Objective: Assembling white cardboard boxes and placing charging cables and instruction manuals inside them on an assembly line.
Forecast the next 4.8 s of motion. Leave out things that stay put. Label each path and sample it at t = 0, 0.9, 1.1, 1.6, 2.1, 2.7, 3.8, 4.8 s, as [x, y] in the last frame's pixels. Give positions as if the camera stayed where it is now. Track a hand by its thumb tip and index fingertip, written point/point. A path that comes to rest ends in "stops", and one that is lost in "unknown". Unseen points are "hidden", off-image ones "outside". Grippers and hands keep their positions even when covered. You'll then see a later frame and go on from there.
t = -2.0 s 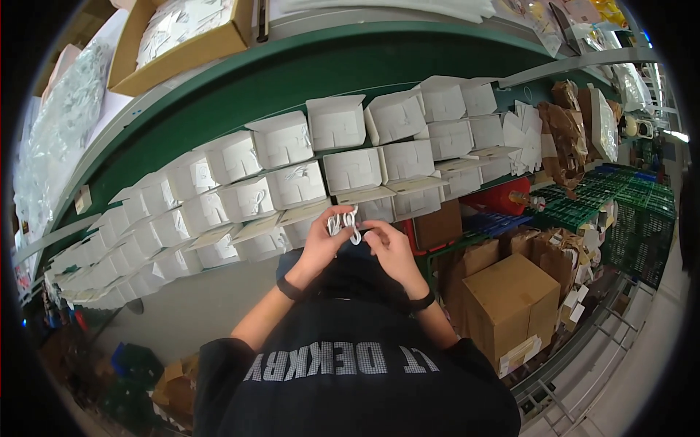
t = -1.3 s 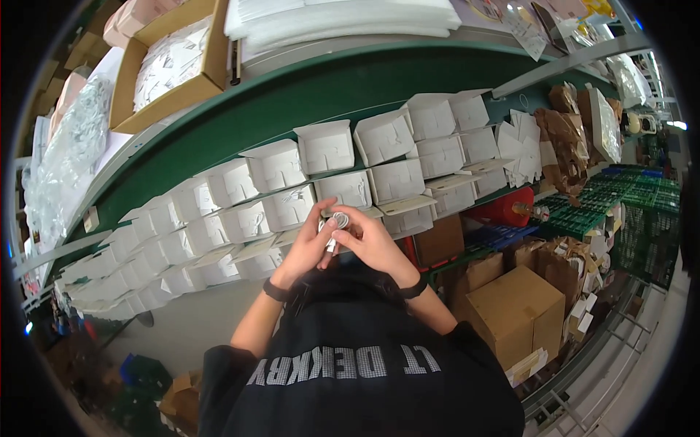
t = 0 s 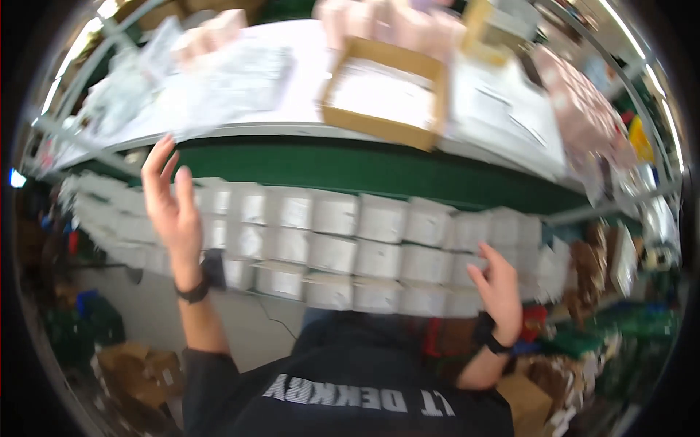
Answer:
clear plastic bag of cables: [232, 82] [226, 80] [238, 80] [236, 78] [239, 74] [245, 70] [243, 84] [243, 84]
bunch of coiled white cables: hidden hidden hidden hidden hidden [216, 106] [375, 296] [454, 314]
left hand: [176, 171]/[166, 143] [232, 121]/[226, 72] [229, 118]/[218, 80] [221, 105]/[214, 89] [254, 84]/[261, 70] [207, 104]/[228, 87] [368, 281]/[378, 273] [450, 297]/[454, 296]
right hand: [470, 268]/[479, 246] [239, 108]/[241, 98] [265, 98]/[270, 86] [263, 109]/[264, 98] [260, 150]/[255, 138] [269, 129]/[258, 99] [386, 314]/[391, 292] [472, 313]/[474, 309]

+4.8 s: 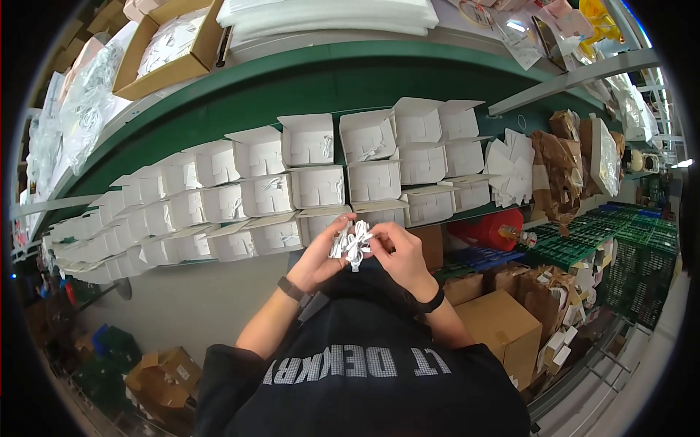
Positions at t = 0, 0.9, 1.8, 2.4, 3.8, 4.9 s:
bunch of coiled white cables: [352, 241] [365, 250] [363, 232] [362, 226] hidden hidden
coiled white cable: hidden hidden [411, 231] [435, 207] stops
coiled white cable: hidden hidden hidden [385, 211] [429, 168] [429, 168]
left hand: [345, 221]/[356, 218] [369, 244]/[369, 223] [373, 230]/[378, 216] [367, 203]/[388, 206] [382, 213]/[381, 207] [93, 114]/[88, 111]
right hand: [372, 237]/[374, 232] [374, 243]/[374, 230] [418, 237]/[421, 235] [398, 221]/[399, 221] [452, 170]/[451, 165] [357, 223]/[358, 206]

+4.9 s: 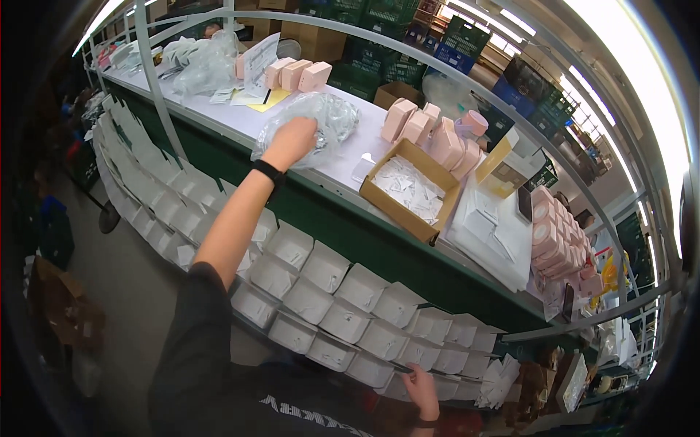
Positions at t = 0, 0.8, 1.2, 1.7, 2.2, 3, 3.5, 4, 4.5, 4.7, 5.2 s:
bunch of coiled white cables: hidden [307, 126] [403, 353] [412, 369] [418, 380] [438, 382] [425, 359] [288, 161] hidden hidden hidden
coiled white cable: hidden hidden hidden [441, 398] [475, 393] hidden hidden hidden hidden hidden hidden
left hand: [308, 138]/[306, 129] [303, 123]/[305, 124] [391, 355]/[394, 338] [414, 366]/[416, 367] [422, 381]/[420, 378] [447, 379]/[442, 382] [430, 361]/[428, 360] [297, 183]/[295, 160] [325, 297]/[344, 267] [313, 342]/[329, 319] [279, 334]/[290, 313]
right hand: [404, 377]/[408, 366] [374, 372]/[380, 362] [409, 369]/[421, 350] [437, 398]/[438, 396] [460, 399]/[465, 398] [480, 382]/[485, 383] [492, 358]/[499, 357] [455, 380]/[473, 357] [437, 195]/[438, 188] [420, 173]/[422, 170] [419, 168]/[424, 168]

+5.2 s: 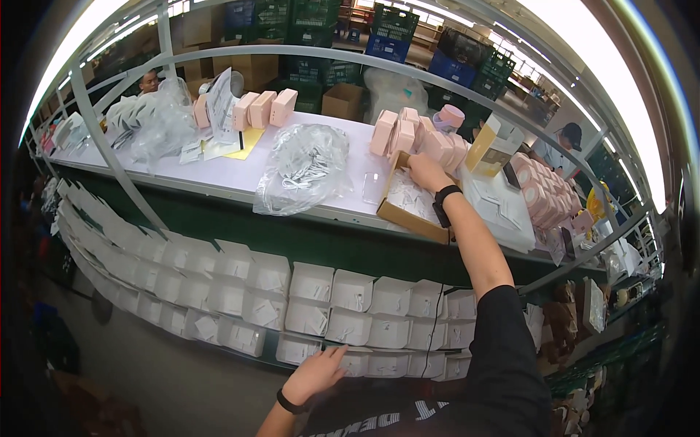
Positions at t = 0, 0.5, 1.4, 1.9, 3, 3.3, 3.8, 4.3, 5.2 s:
bunch of folded white paper slips: hidden [435, 177] [424, 361] [384, 354] [322, 355] [332, 364] [329, 357] [312, 361] [326, 361]
folded white paper slip: hidden hidden hidden hidden hidden hidden [346, 341] [356, 363] hidden
left hand: [345, 371]/[344, 348] [366, 348]/[371, 326] [422, 354]/[430, 356] [385, 353]/[391, 353] [327, 353]/[331, 353] [336, 359]/[339, 362] [332, 347]/[339, 348] [317, 357]/[323, 357] [331, 363]/[328, 367]
right hand: [409, 171]/[412, 169] [448, 178]/[446, 171] [435, 366]/[438, 355] [394, 353]/[396, 346] [365, 298]/[366, 297] [340, 361]/[341, 361] [352, 336]/[351, 340] [362, 357]/[361, 360] [341, 370]/[341, 371]

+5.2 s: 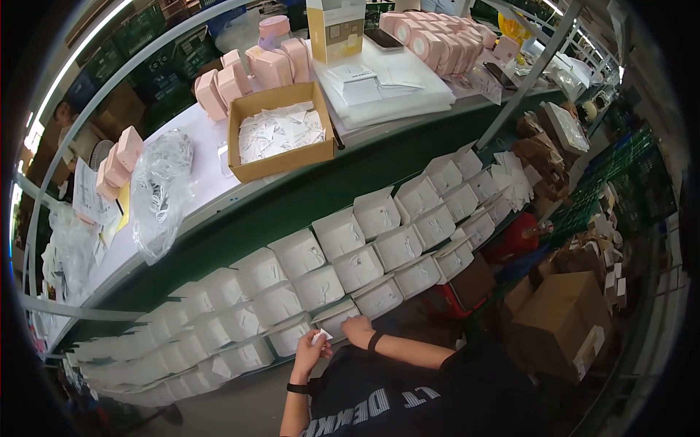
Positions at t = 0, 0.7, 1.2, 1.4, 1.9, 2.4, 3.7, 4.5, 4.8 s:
bunch of folded white paper slips: [322, 336] [355, 336] [369, 334] [370, 331] [353, 320] [343, 306] [401, 286] [404, 308] [407, 303]
left hand: [326, 335]/[328, 340] [364, 336]/[362, 343] [372, 329]/[376, 334] [373, 330]/[376, 334] [359, 318]/[364, 319] [343, 299]/[350, 300] [399, 275]/[405, 277] [403, 299]/[408, 305] [410, 296]/[413, 304]
right hand: [347, 330]/[349, 330] [363, 330]/[363, 335] [387, 320]/[386, 319] [379, 321]/[377, 320] [363, 311]/[362, 310] [355, 246]/[355, 246] [413, 262]/[414, 259] [424, 285]/[424, 286] [415, 299]/[413, 299]

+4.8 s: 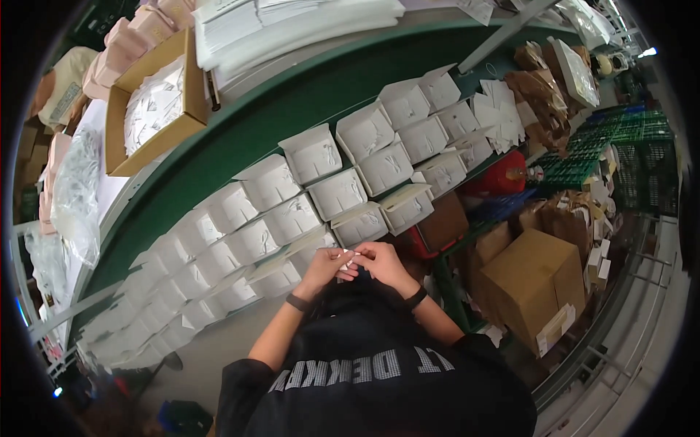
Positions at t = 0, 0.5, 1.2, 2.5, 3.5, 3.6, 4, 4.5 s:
bunch of folded white paper slips: [347, 260] [364, 240] hidden hidden hidden hidden hidden hidden
bunch of folded white paper slips: hidden hidden hidden hidden hidden hidden [354, 248] [379, 214]
left hand: [350, 252]/[355, 260] [362, 239]/[368, 241] [294, 257]/[288, 239] [266, 331]/[258, 325] [220, 286]/[251, 271] [268, 268]/[300, 258] [354, 246]/[361, 231] [382, 205]/[387, 201]
right hand: [354, 258]/[355, 255] [415, 219]/[414, 219] [399, 175]/[401, 161] [165, 72]/[173, 61] [263, 324]/[255, 319] [298, 309]/[296, 302] [358, 245]/[354, 237] [386, 167]/[386, 167]

